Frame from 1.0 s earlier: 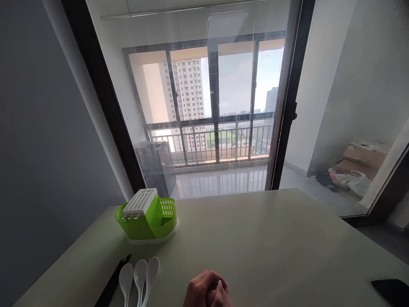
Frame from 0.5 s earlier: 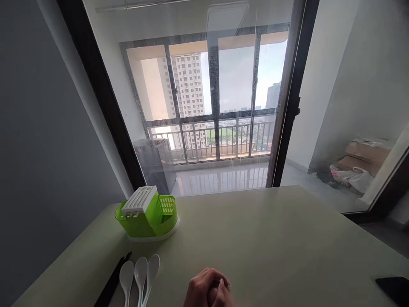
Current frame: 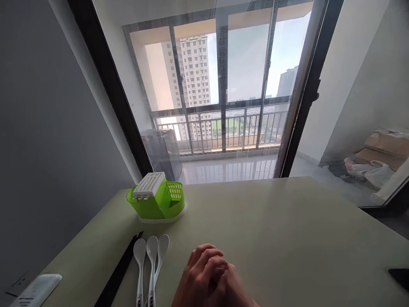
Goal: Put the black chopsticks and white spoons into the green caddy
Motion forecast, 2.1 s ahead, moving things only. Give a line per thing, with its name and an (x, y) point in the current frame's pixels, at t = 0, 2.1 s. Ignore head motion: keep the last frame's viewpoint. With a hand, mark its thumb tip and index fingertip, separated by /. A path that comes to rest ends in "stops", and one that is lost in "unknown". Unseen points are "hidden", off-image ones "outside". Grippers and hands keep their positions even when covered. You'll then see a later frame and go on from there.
bunch of black chopsticks: (120, 271) (111, 282)
left hand: (220, 275)/(228, 271) (102, 300)/(101, 294)

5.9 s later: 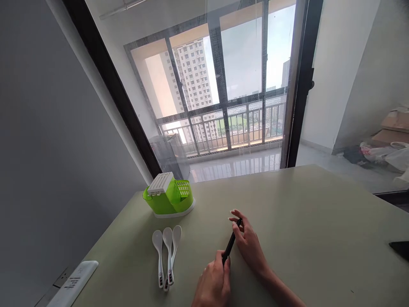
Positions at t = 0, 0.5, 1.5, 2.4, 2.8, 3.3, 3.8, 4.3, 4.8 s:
bunch of white spoons: (167, 252) (167, 252) (167, 252) (169, 242) (168, 245) (172, 242) (186, 239) (245, 227) (251, 223)
bunch of black chopsticks: (228, 249) (230, 248) (219, 248) (217, 260) stops
left hand: (227, 260)/(232, 259) (224, 260)/(225, 259) (215, 253)/(216, 247) (175, 246)/(163, 236) (166, 254)/(156, 248) (166, 256)/(167, 248) (182, 254)/(184, 240) (245, 240)/(245, 226) (253, 237)/(253, 221)
right hand: (235, 221)/(233, 212) (230, 228)/(228, 217) (230, 230)/(228, 219) (230, 231)/(227, 223) (230, 231)/(227, 223) (230, 231)/(227, 223) (228, 228)/(226, 222) (254, 207)/(241, 204) (256, 204)/(248, 206)

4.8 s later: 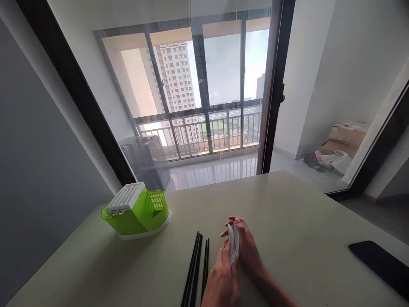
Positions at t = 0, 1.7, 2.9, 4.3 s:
bunch of white spoons: (233, 244) (234, 258) (235, 260) (243, 265)
left hand: (235, 260)/(234, 238) (244, 277)/(243, 258) (236, 281)/(237, 258) (155, 202)/(145, 191)
right hand: (237, 219)/(229, 221) (230, 234)/(222, 232) (229, 228)/(226, 230) (247, 219)/(246, 220)

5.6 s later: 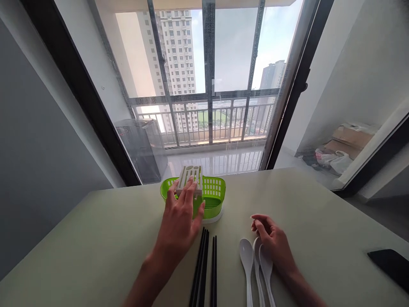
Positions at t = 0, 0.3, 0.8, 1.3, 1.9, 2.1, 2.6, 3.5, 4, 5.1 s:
green utensil caddy: (193, 196) (213, 195) (226, 196) (226, 197) stops
pair of black chopsticks: hidden hidden hidden (199, 267) (198, 265) (195, 266) (194, 266) (185, 270) (164, 251) (178, 233)
left hand: (201, 203)/(199, 183) (228, 195)/(226, 185) (250, 204)/(251, 188) (197, 245)/(193, 254) (199, 263)/(192, 270) (197, 262)/(191, 270) (195, 263)/(190, 271) (187, 267)/(183, 266) (172, 246)/(173, 247) (173, 244)/(176, 244)
right hand: (255, 220)/(252, 219) (255, 220)/(251, 219) (254, 217)/(250, 216) (256, 218)/(251, 218) (256, 220)/(255, 201) (256, 220)/(251, 205) (258, 219)/(252, 208) (266, 219)/(266, 210) (267, 217)/(267, 210) (233, 244)/(226, 245)

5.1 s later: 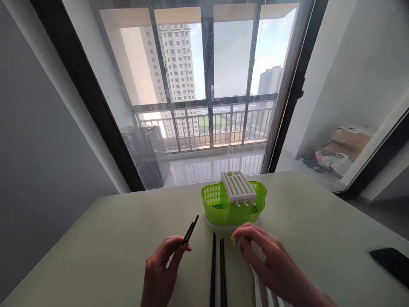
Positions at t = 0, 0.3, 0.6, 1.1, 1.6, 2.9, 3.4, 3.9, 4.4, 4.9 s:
pair of black chopsticks: (189, 235) (196, 250) (195, 252) (196, 252) (204, 243) (215, 186) stops
pair of black chopsticks: (213, 269) (213, 269) (213, 269) (213, 269) (213, 269) (213, 269) (213, 269) (213, 256) (212, 263) (207, 260)
left hand: (185, 244)/(187, 245) (199, 251)/(201, 252) (198, 258)/(202, 259) (199, 268)/(203, 269) (201, 270)/(203, 269) (170, 241)/(170, 254) unknown
right hand: (243, 242)/(236, 243) (196, 249)/(191, 230) (190, 237)/(197, 253) (189, 236)/(196, 247) (196, 219)/(203, 236) (211, 165)/(212, 163) (203, 227)/(209, 233) (215, 275)/(224, 276) (215, 279)/(220, 281) (210, 278)/(214, 279)

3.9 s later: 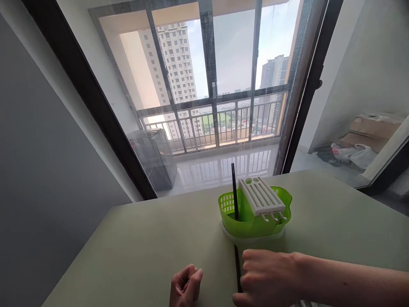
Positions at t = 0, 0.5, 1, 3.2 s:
pair of black chopsticks: (238, 271) (237, 277) (231, 273) (215, 281)
right hand: (245, 296)/(255, 298) (243, 298)/(250, 301) (237, 296)/(243, 298) (217, 282)/(227, 296)

